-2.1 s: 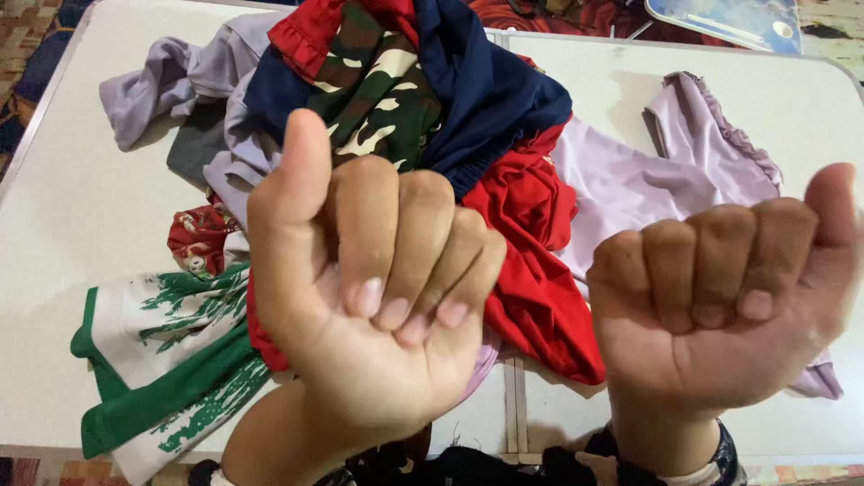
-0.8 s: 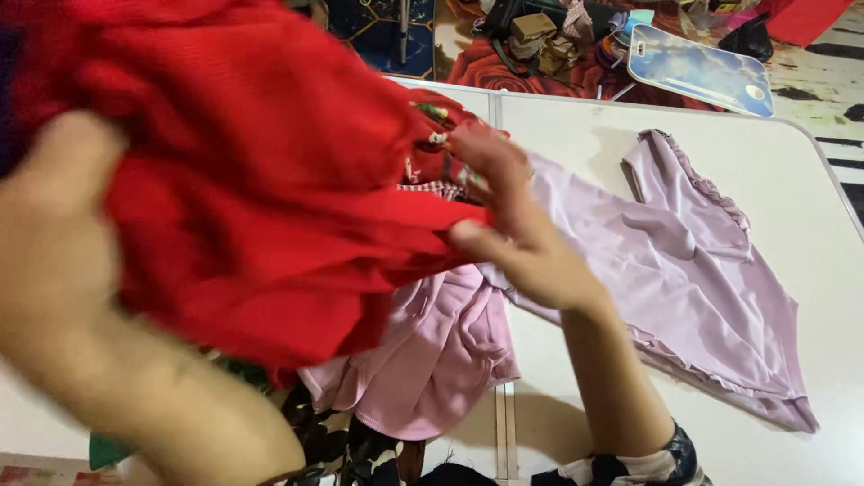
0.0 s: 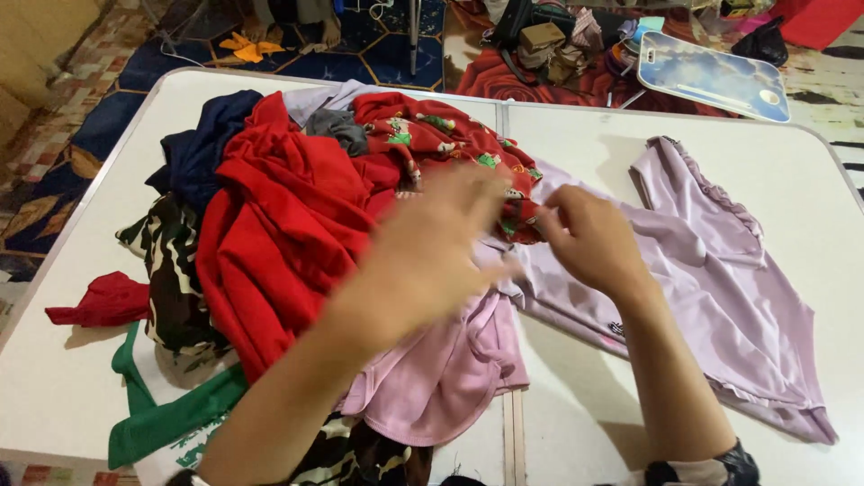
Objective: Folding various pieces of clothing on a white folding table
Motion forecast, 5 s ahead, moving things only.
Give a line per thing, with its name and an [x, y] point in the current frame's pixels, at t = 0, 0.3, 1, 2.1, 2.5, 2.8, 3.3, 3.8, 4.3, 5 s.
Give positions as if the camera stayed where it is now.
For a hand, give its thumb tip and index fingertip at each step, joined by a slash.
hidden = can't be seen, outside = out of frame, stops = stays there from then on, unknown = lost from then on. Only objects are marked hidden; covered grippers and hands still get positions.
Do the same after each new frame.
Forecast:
lavender long-sleeve shirt with pink lettering: [695, 281] [695, 281] [695, 281] [654, 362] [594, 330] [582, 335] [584, 336] [584, 336] [601, 332] [606, 371]
pink long-sleeve shirt: [439, 364] [445, 348] [407, 313] [454, 278] stops
bunch of red, navy and camouflage clothes: [263, 236] [282, 240] [250, 224] [259, 233] stops
red cartoon-print garment: [445, 149] [445, 149] [489, 189] [476, 184] stops
left hand: [520, 269]/[510, 166] [484, 334]/[495, 271] [405, 285]/[419, 228] [552, 346]/[531, 300] [458, 321]/[437, 262] [473, 295]/[468, 253] [483, 309]/[465, 249] [474, 274]/[465, 227] [458, 274]/[457, 276] [487, 330]/[474, 299]
right hand: [545, 212]/[546, 221] [562, 247]/[579, 221] [577, 355]/[586, 302] [727, 269]/[752, 268] [669, 237]/[694, 221] [642, 274]/[673, 236] [660, 358]/[670, 317] [650, 230]/[675, 206] [721, 199]/[719, 177] [719, 292]/[720, 285]

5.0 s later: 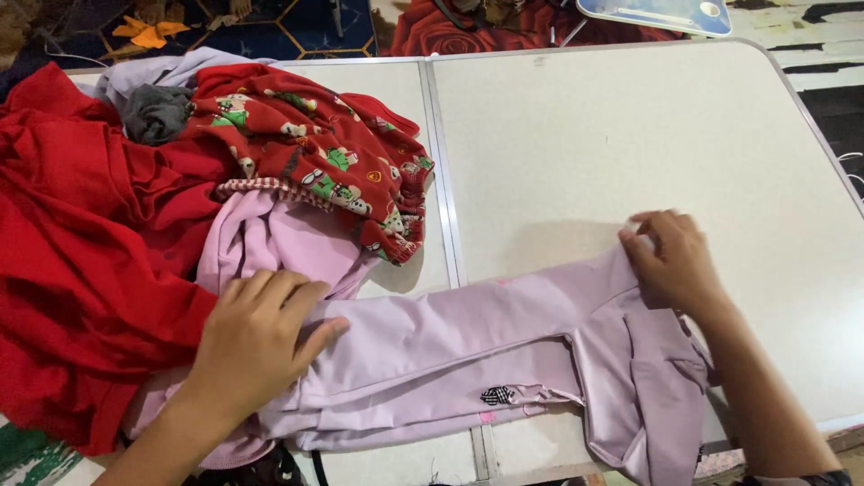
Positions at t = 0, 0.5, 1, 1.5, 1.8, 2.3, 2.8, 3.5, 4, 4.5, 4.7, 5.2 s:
lavender long-sleeve shirt with pink lettering: [499, 344] [491, 340] [491, 340] [468, 319] [466, 335] [473, 345] [479, 339] stops
left hand: [343, 326]/[324, 293] [365, 324]/[351, 276] [413, 387]/[416, 316] outside/[557, 325] [625, 413]/[582, 404] outside/[634, 470] [348, 350]/[337, 325] [377, 361]/[380, 320] [337, 360]/[379, 341] outside [381, 419]/[375, 431] [327, 370]/[332, 317]
right hand: [626, 233]/[631, 225] [651, 238]/[665, 231] [644, 336]/[645, 321] [595, 417]/[588, 406] [676, 473]/[604, 312] [680, 432]/[637, 385] [630, 306]/[618, 307] [653, 323]/[631, 314] [671, 304]/[655, 301] [672, 312]/[663, 317] [639, 269]/[630, 270] [606, 260]/[602, 260]

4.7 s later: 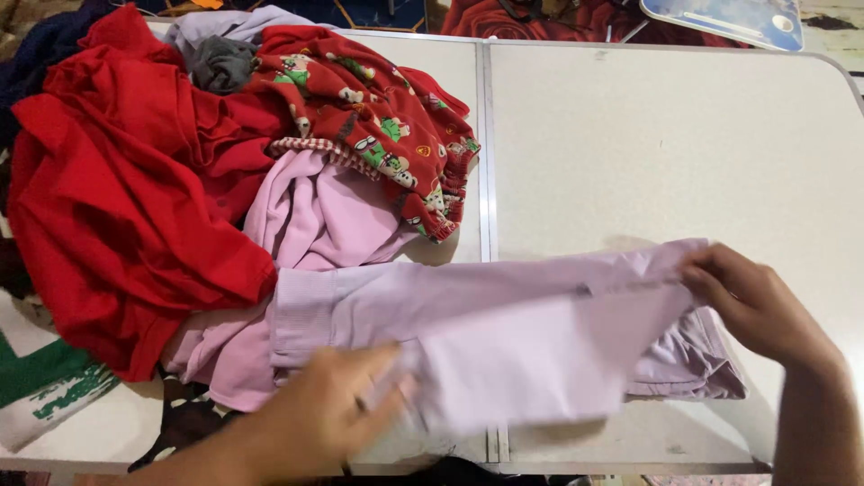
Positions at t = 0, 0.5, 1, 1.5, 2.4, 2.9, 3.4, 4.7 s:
lavender long-sleeve shirt with pink lettering: [510, 331] [506, 327] [505, 319] [501, 321] [498, 325] [648, 314] [492, 341] [496, 335]
left hand: [412, 384]/[403, 396] [361, 332]/[370, 281] [491, 401]/[516, 328] [483, 387]/[505, 310] [488, 386]/[507, 311] [589, 354]/[598, 317] [417, 268]/[486, 291] [485, 324]/[464, 253]
right hand: [684, 277]/[674, 277] [650, 263]/[645, 263] [688, 323]/[684, 287] [699, 282]/[702, 258] [666, 322]/[673, 307] [808, 307]/outside [524, 302]/[519, 238] [561, 269]/[570, 277]

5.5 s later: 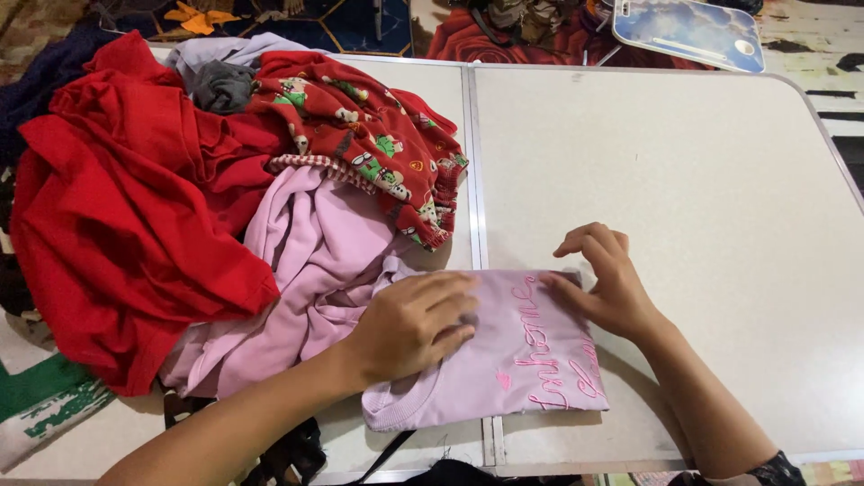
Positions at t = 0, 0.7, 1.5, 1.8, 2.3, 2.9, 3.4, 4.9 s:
lavender long-sleeve shirt with pink lettering: [486, 344] [486, 344] [611, 224] [605, 217] [611, 219] [579, 189] stops
pink long-sleeve shirt: [304, 277] [304, 277] [304, 277] [304, 277] [304, 277] [304, 277] [304, 277] [305, 294]
left hand: [479, 332]/[478, 298] [467, 431]/[490, 298] [477, 328]/[485, 277] [527, 308]/[534, 278] [559, 158]/[532, 161] [596, 199]/[615, 174] [591, 223]/[608, 190] [383, 149]/[393, 185]
right hand: [544, 289]/[555, 258] [523, 358]/[508, 272] [656, 244]/[673, 232] [628, 229]/[659, 200] [581, 250]/[582, 226] [566, 255]/[562, 238] [566, 265]/[560, 244] [406, 312]/[438, 145]

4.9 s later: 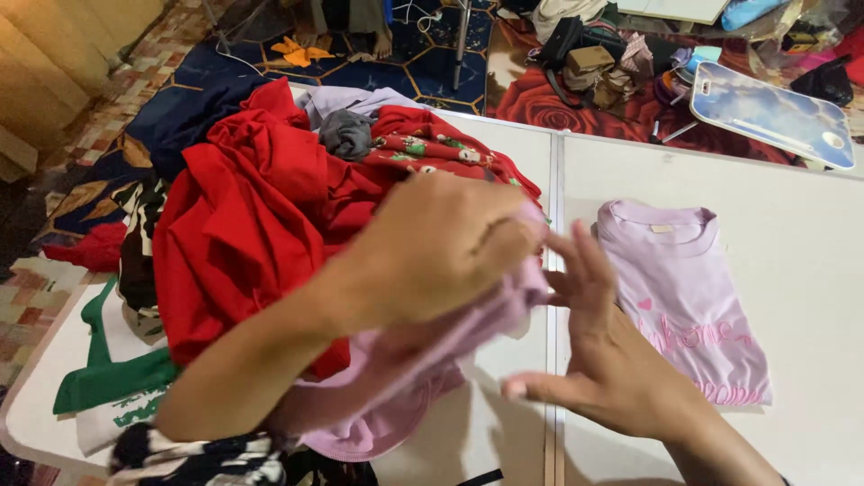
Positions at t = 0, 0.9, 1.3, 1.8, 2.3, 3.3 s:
pink long-sleeve shirt: [419, 351] hidden hidden hidden [605, 361] [579, 307]
red cartoon-print garment: [432, 153] [456, 183] [462, 177] [341, 171] [374, 213] [374, 213]
left hand: [520, 225]/[516, 256] [519, 268]/[504, 193] [449, 173]/[454, 148] [300, 204]/[318, 114] [569, 334]/[587, 288] [473, 203]/[455, 222]

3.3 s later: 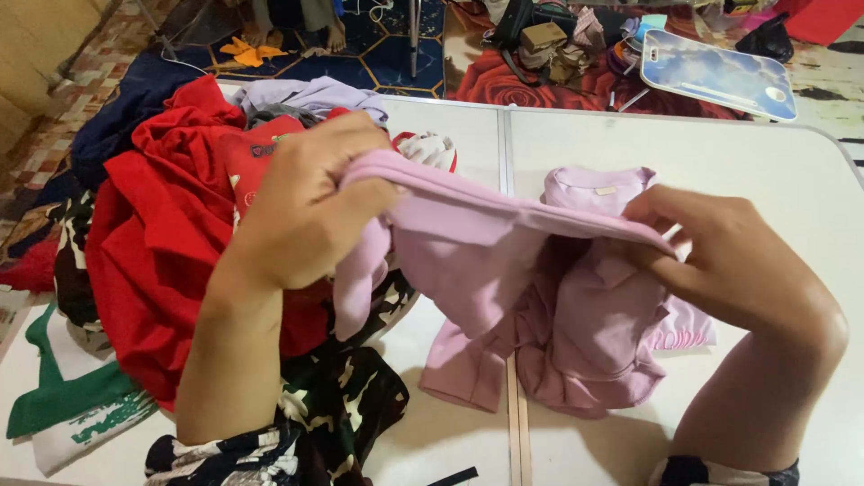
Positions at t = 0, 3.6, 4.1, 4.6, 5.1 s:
pink long-sleeve shirt: [520, 277] [568, 317] [547, 312] [549, 302] [564, 297]
left hand: [396, 184]/[381, 205] [423, 372]/[431, 321] [483, 208]/[473, 199] [448, 226]/[415, 154] [450, 198]/[425, 140]
right hand: [636, 247]/[622, 238] [772, 320]/[741, 231] [654, 214]/[645, 204] [612, 245]/[637, 258] [795, 178]/[798, 178]

